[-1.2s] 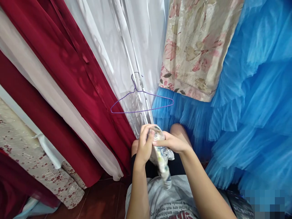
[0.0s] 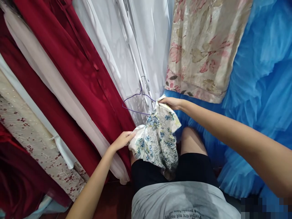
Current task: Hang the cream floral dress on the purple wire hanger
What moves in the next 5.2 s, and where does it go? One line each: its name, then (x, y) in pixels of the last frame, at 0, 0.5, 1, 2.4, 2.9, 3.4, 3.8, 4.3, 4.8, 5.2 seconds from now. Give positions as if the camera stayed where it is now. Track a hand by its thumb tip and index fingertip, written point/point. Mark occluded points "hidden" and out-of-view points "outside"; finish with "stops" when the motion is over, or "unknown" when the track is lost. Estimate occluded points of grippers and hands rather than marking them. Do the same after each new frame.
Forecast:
cream dress with blue flowers: (156, 139) (155, 130) (156, 130) (153, 123) (157, 133) (158, 129) (160, 129) (159, 127) (158, 127) (159, 131)
purple wire hanger: (141, 102) (144, 100) (144, 99) (157, 86) (150, 102) (150, 99) stops
left hand: (136, 134)/(133, 140) (122, 119)/(122, 119) (124, 98)/(125, 99) unknown
right hand: (157, 103)/(156, 103) (163, 101)/(158, 99) (169, 95)/(164, 96) (176, 101)/(177, 87) (175, 117)/(172, 105) (160, 140)/(162, 143) (162, 141)/(166, 147) (161, 122)/(163, 128) (155, 104)/(156, 110) (156, 108)/(157, 114)

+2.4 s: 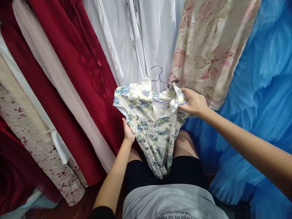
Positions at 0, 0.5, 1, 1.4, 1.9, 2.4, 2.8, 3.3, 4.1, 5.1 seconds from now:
cream dress with blue flowers: (152, 125) (155, 134) (157, 131) (158, 131) (157, 128) (156, 128) (158, 132) (161, 130) (166, 158) (168, 157)
purple wire hanger: (159, 88) (151, 103) (152, 101) stops
right hand: (176, 105)/(178, 91) (174, 119)/(172, 108) (157, 141)/(159, 145) (160, 143)/(163, 149) (160, 124)/(162, 130) (156, 106)/(156, 111) (156, 109)/(157, 115) (157, 121)/(157, 126) (167, 134)/(157, 145) (176, 132)/(172, 129)

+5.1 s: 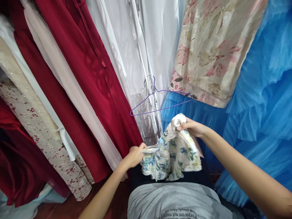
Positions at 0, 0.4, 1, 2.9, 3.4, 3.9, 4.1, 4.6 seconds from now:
cream dress with blue flowers: (172, 155) (155, 133) (165, 130) (143, 152) (147, 136) (148, 129) (150, 128) (152, 127)
purple wire hanger: (157, 100) (157, 100) (158, 98) hidden hidden (159, 99) (157, 100) (150, 100)
left hand: (145, 153)/(147, 153) (125, 117)/(130, 115) (137, 106)/(138, 105) unknown
right hand: (180, 130)/(176, 127) (170, 111)/(167, 104) (191, 102)/(191, 97) (192, 189)/(173, 139) (182, 158)/(172, 151) (164, 139)/(165, 141) (160, 135)/(162, 140) (163, 141)/(165, 145)

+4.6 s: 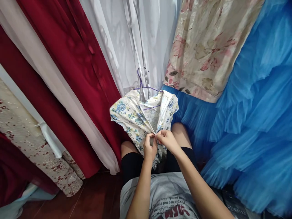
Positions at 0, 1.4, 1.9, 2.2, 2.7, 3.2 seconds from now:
cream dress with blue flowers: (145, 122) (148, 127) (153, 128) (160, 137) (155, 156) (169, 130)
left hand: (156, 138)/(155, 136) (138, 91)/(139, 94) unknown
right hand: (156, 135)/(158, 139) (148, 102)/(151, 104) (157, 114)/(158, 118) (177, 123)/(176, 127) (153, 148)/(152, 146) (183, 97)/(184, 98)

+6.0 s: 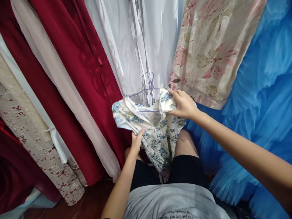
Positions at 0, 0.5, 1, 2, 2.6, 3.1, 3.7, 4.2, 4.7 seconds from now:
cream dress with blue flowers: (153, 129) (155, 132) (155, 130) (158, 127) (160, 128) (159, 132) (169, 155) (182, 162) (162, 140)
purple wire hanger: (150, 96) (159, 101) stops
left hand: (143, 129)/(140, 126) (149, 142)/(146, 139) (149, 147)/(137, 142) (167, 136)/(167, 134) (154, 96)/(153, 100) (122, 113)/(121, 118) (173, 129)/(172, 134) (169, 162)/(168, 167) (136, 140)/(137, 141)
right hand: (167, 111)/(168, 91) (168, 134)/(168, 134) (159, 144)/(162, 149) (164, 94)/(163, 94) (161, 109)/(161, 109) (159, 123)/(159, 122) (178, 158)/(172, 148) (174, 147)/(175, 150) (173, 114)/(165, 105)

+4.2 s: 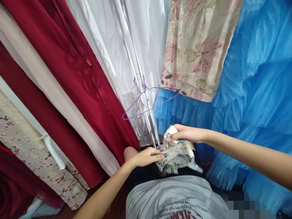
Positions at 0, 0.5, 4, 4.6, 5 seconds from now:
cream dress with blue flowers: (177, 155) (158, 136) (147, 132) (150, 127) (151, 127)
purple wire hanger: (148, 99) (148, 99) (143, 101) (146, 100) (145, 100)
left hand: (165, 156)/(165, 162) (133, 139)/(134, 139) (134, 140)/(138, 136) (151, 140)/(146, 134) (149, 140)/(144, 136)
right hand: (168, 142)/(169, 144) (167, 110)/(159, 102) (159, 147)/(160, 147) (156, 139)/(161, 145) (159, 138)/(165, 145)

